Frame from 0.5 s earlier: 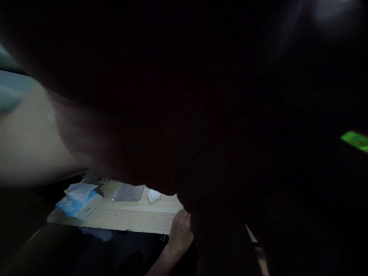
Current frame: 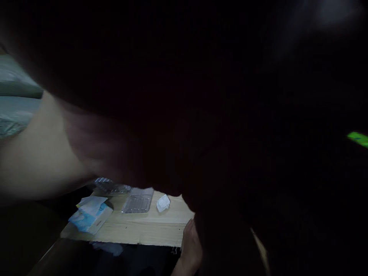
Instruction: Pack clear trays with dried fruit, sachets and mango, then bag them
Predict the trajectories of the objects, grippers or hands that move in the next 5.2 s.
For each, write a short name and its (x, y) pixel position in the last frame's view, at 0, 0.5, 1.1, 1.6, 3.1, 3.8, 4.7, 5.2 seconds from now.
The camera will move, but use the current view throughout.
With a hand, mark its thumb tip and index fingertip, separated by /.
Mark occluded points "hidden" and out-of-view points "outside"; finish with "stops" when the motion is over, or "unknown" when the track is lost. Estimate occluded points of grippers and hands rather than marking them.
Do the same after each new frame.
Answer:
folded white tissue: (163, 203) (163, 203) (163, 203) (163, 203) (163, 203) (163, 203) (167, 201) (157, 183)
left hand: (213, 230)/(211, 222) (215, 232)/(212, 222) (206, 227)/(211, 227) (204, 227)/(212, 222) (207, 227)/(210, 227) (205, 231)/(208, 232) (167, 204)/(170, 199) (157, 185)/(159, 181)

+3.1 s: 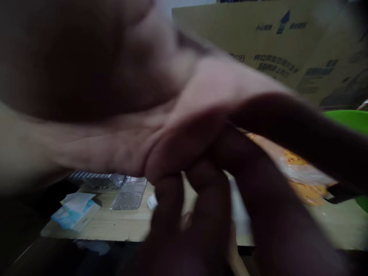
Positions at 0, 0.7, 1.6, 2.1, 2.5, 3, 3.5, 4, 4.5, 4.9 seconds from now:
folded white tissue: (152, 202) (152, 202) (159, 199) (149, 180) (148, 169) (147, 163) stops
left hand: (197, 223)/(200, 223) (195, 228)/(198, 228) (159, 202)/(162, 197) (149, 182)/(151, 179) (149, 172)/(148, 170) (151, 164)/(151, 159) (136, 172)/(128, 165) (123, 194)/(124, 192) (102, 174)/(101, 175) (139, 169)/(141, 160)

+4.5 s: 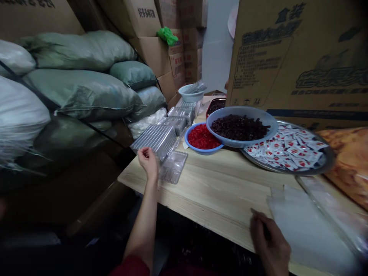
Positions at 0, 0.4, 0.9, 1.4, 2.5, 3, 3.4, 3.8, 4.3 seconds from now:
left hand: (152, 147)/(151, 147) (179, 148)/(181, 141) (179, 158)/(182, 148) (162, 154)/(156, 149) (145, 150)/(144, 151) (144, 150)/(144, 151) (146, 150)/(145, 152) (141, 156)/(140, 160) (180, 193)/(181, 196)
right hand: (255, 223)/(256, 215) (254, 223)/(255, 214) (254, 223)/(255, 214) (253, 223)/(256, 215) (254, 222)/(256, 214) (254, 222)/(256, 215) (255, 222)/(256, 214) (254, 222)/(256, 214) (244, 215)/(240, 201)

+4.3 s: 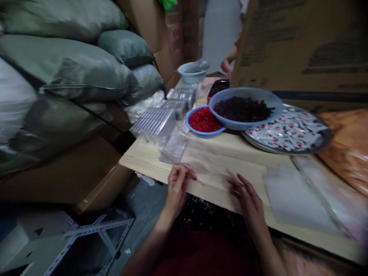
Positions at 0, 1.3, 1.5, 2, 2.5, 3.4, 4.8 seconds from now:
clear plastic compartment tray: (207, 166) (229, 177) (227, 172) stops
left hand: (185, 171)/(186, 174) (207, 161)/(200, 152) (203, 131)/(202, 124) (223, 114)/(222, 108) (224, 105)/(226, 102) (228, 101)/(227, 98) (207, 129)/(207, 126)
right hand: (244, 188)/(239, 178) (248, 188)/(256, 179) (245, 186)/(253, 176) (230, 194)/(235, 181) (233, 195)/(233, 182) (233, 195)/(234, 183) (233, 196)/(234, 186)

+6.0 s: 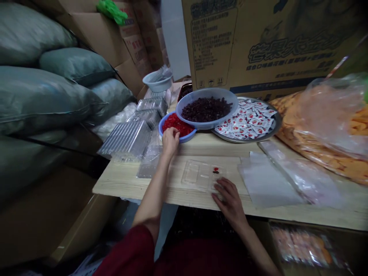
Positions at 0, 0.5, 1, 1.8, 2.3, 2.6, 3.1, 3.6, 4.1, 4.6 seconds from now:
dark dried fruit piece: hidden hidden hidden (189, 104) hidden hidden hidden (212, 173) stops
left hand: (182, 135)/(182, 134) (179, 128)/(178, 129) (171, 113)/(172, 114) (188, 105)/(186, 104) (178, 127)/(177, 127) (171, 123)/(172, 126) (220, 179)/(220, 180) (207, 166)/(209, 162) (182, 132)/(180, 129) (181, 133)/(179, 131)
right hand: (216, 195)/(214, 187) (217, 182)/(214, 175) (229, 187)/(226, 181) (229, 188)/(226, 183) (229, 189)/(226, 183) (229, 189)/(226, 183) (231, 188)/(227, 183) (219, 187)/(216, 178) (216, 195)/(215, 184) (223, 195)/(221, 186)

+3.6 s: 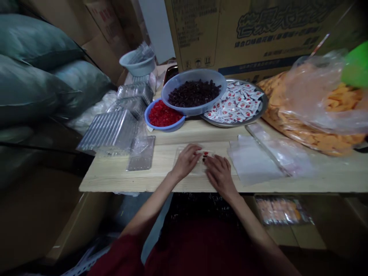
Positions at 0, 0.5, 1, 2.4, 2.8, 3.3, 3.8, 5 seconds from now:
red dried fruit piece: hidden hidden (160, 118) (204, 167) stops
white and red sachet: hidden hidden hidden hidden (204, 146) (196, 153) stops
white and red sachet: hidden hidden hidden (231, 110) (211, 149) (194, 168) (196, 165) (197, 164)
left hand: (198, 153)/(199, 148) (170, 121)/(168, 118) (169, 121)/(166, 120) (193, 152)/(195, 153) (201, 143)/(200, 141) (196, 152)/(198, 150) (186, 153)/(188, 152) unknown
right hand: (210, 171)/(207, 163) (207, 179)/(206, 169) (214, 178)/(212, 171) (228, 108)/(229, 110) (209, 149)/(206, 146) (192, 171)/(190, 165) (200, 167)/(198, 163) unknown

